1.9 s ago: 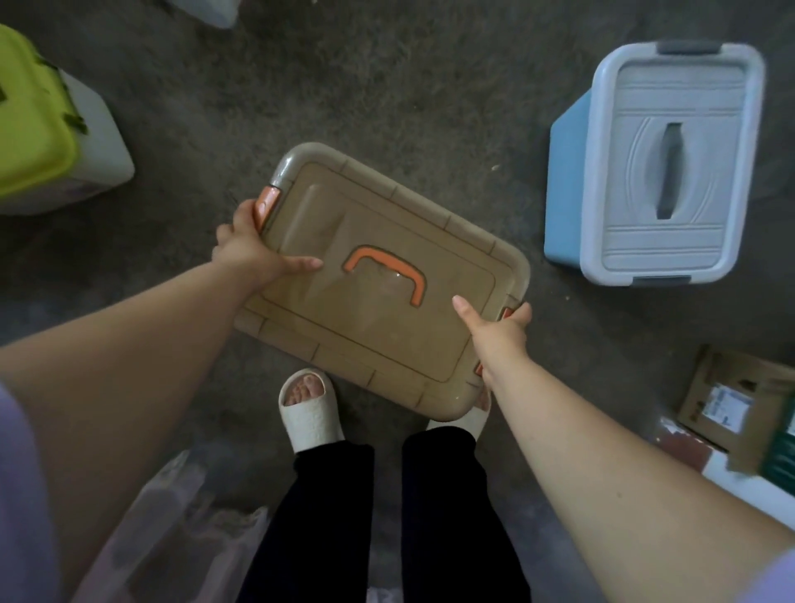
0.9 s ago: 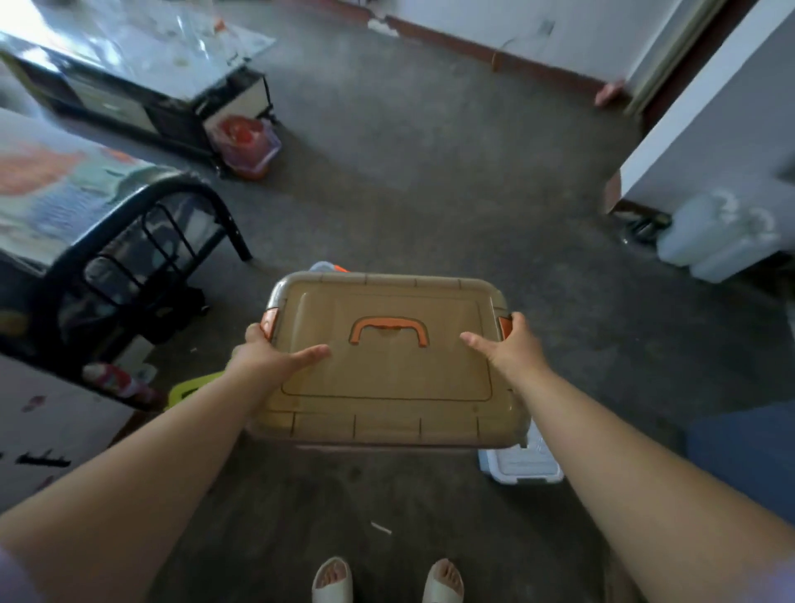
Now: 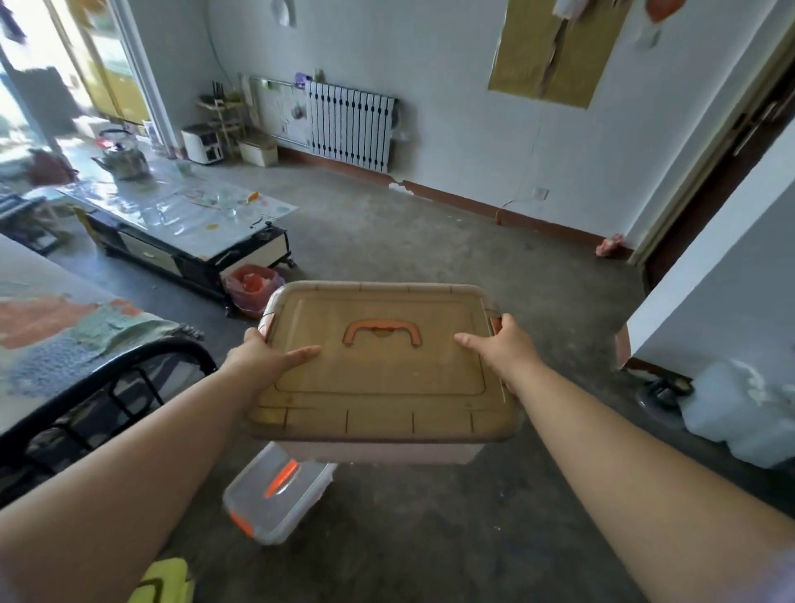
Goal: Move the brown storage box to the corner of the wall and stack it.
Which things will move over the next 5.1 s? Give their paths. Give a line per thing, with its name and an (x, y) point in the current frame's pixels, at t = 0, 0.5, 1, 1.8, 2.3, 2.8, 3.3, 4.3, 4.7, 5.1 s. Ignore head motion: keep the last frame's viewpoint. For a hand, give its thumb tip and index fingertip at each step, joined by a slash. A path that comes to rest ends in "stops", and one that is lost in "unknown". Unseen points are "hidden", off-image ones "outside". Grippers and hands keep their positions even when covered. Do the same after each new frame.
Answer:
brown-lidded storage box with orange handle: (383, 366) (391, 237) (401, 166) (355, 113) (336, 96) (293, 88) (263, 77) (213, 66) (214, 53) (215, 47)
left hand: (319, 347)/(266, 338) (352, 221)/(310, 222) (371, 152)/(342, 159) (331, 102)/(314, 107) (316, 86)/(298, 92) (275, 78)/(257, 84) (248, 66)/(231, 72) (197, 54)/(184, 58) (198, 42)/(186, 44) (200, 39)/(192, 40)
right hand: (453, 331)/(494, 317) (438, 216)/(469, 212) (432, 148)/(451, 149) (376, 99)/(389, 102) (352, 81)/(360, 82) (307, 72)/(314, 74) (276, 62)/(281, 64) (229, 59)/(238, 62) (230, 46)/(239, 50) (232, 45)/(239, 47)

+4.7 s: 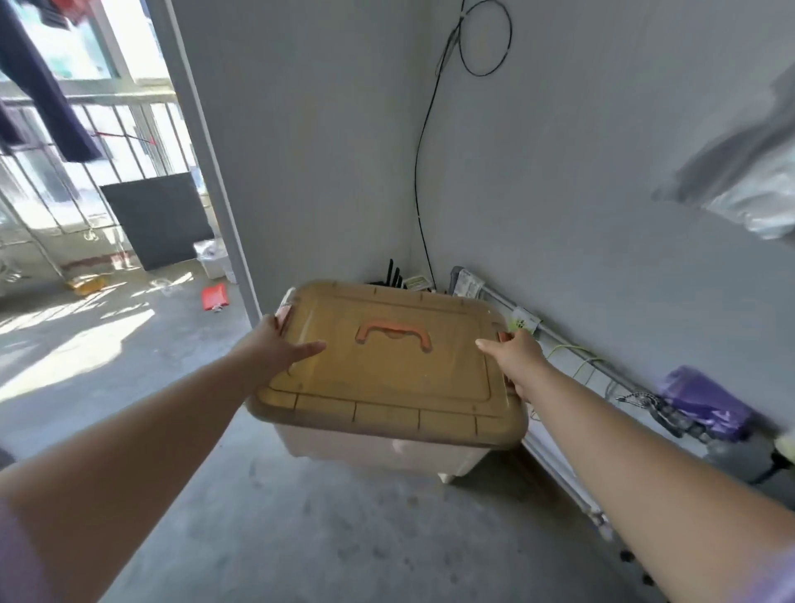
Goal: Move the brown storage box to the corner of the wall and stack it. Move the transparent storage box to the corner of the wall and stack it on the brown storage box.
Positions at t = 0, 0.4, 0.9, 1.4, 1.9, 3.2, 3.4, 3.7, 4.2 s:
brown-lidded storage box with orange handle: (391, 370) (408, 295) (443, 292) (456, 334) (449, 378) (451, 389) (449, 382) (448, 366) (436, 325)
left hand: (327, 343)/(283, 325) (364, 262)/(340, 248) (415, 248)/(408, 246) (431, 304)/(429, 297) (428, 350)/(427, 347) unknown
right hand: (476, 337)/(504, 333) (480, 288)/(503, 292) (505, 301)/(538, 313) (496, 353)/(521, 365) (481, 400)/(505, 413) (474, 419)/(499, 419) (470, 415)/(493, 414) (467, 391)/(484, 398) (470, 329)/(497, 333)

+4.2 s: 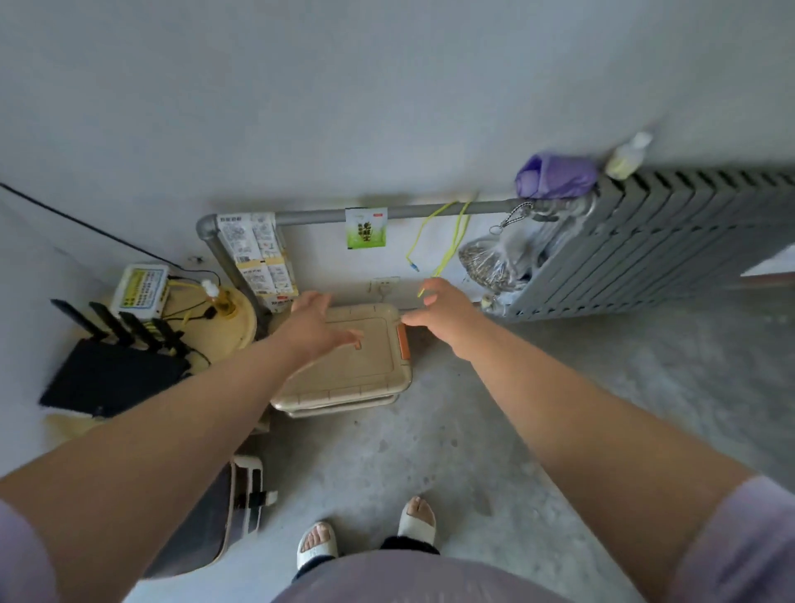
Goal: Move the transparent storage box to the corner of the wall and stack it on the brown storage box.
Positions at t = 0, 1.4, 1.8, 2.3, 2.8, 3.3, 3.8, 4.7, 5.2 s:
left hand: (363, 333)/(331, 290) outside outside outside outside outside outside unknown
right hand: (403, 318)/(420, 286) outside outside outside outside outside outside unknown

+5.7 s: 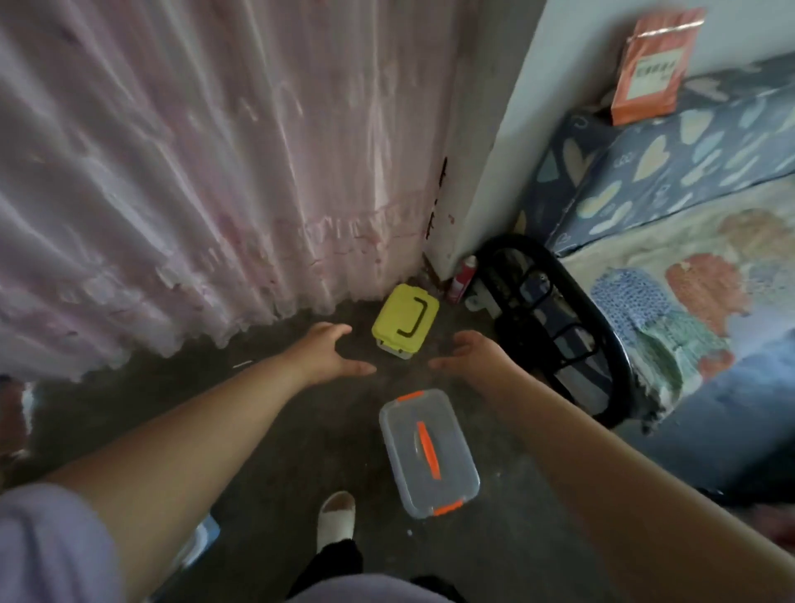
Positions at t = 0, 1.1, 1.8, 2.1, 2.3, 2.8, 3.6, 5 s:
transparent storage box with orange handle: (429, 451) (429, 451) (429, 451) (430, 451) (434, 451) (463, 419) (571, 379) outside
left hand: (377, 368)/(349, 325) (426, 422)/(412, 391) (424, 429)/(412, 390) (421, 431)/(408, 391) (421, 428)/(406, 389) (440, 404)/(414, 360) (527, 363)/(469, 295) outside
right hand: (427, 365)/(450, 343) (461, 453)/(478, 460) (451, 479)/(469, 509) (450, 476)/(464, 499) (461, 470)/(481, 492) (506, 432)/(537, 444) (687, 401)/(716, 401) unknown

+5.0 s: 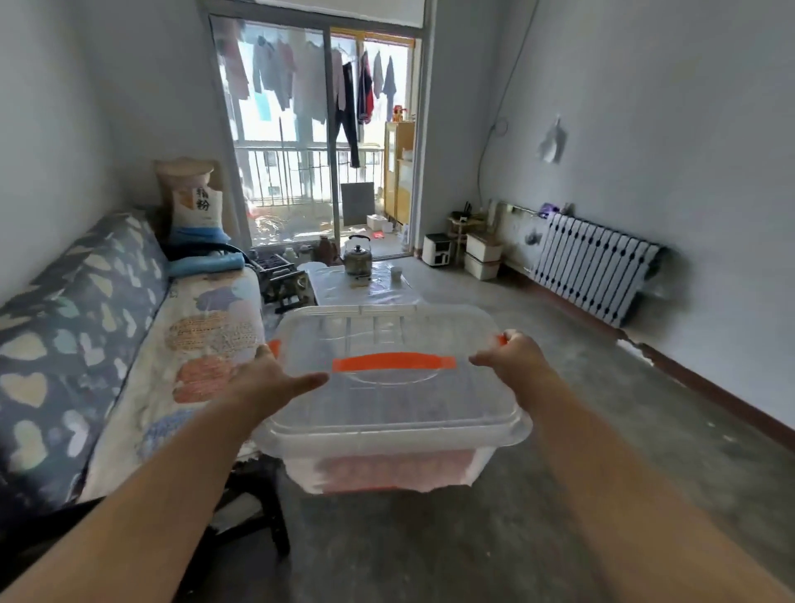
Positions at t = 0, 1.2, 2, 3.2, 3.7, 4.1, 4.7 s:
transparent storage box with orange handle: (393, 390) (574, 282) (560, 239) (483, 199) (462, 190) (463, 184) (468, 183)
left hand: (328, 374)/(269, 345) (544, 269)/(522, 261) (540, 234)/(523, 232) (470, 195)/(456, 194) (451, 184)/(439, 183) (453, 179)/(442, 179) (458, 176)/(452, 177)
right hand: (465, 357)/(495, 336) (617, 269)/(629, 269) (586, 227)/(591, 226) (498, 190)/(503, 189) (479, 185)/(485, 186) (479, 180)/(484, 181) (483, 179)/(489, 181)

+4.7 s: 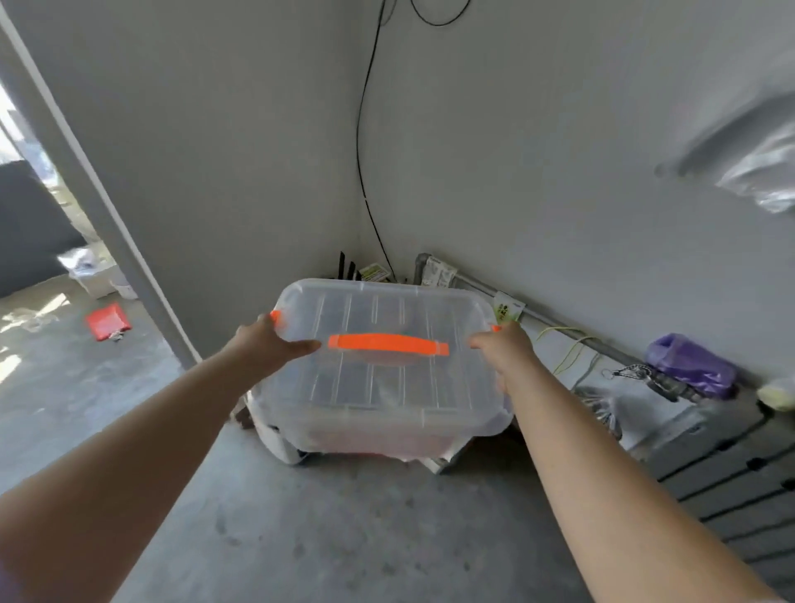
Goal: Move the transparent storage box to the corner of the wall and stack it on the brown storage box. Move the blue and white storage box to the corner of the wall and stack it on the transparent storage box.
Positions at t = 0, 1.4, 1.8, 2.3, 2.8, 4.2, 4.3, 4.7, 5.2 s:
transparent storage box with orange handle: (385, 366) (441, 341) (438, 351) (440, 356) (438, 346) hidden hidden hidden hidden
left hand: (322, 340)/(277, 320) (409, 316)/(409, 314) (405, 329)/(407, 324) (405, 336)/(406, 324) (418, 332)/(411, 320) outside outside outside unknown
right hand: (469, 340)/(491, 326) (484, 360)/(492, 361) (478, 377)/(488, 374) (473, 383)/(490, 377) (467, 361)/(482, 358) outside outside unknown

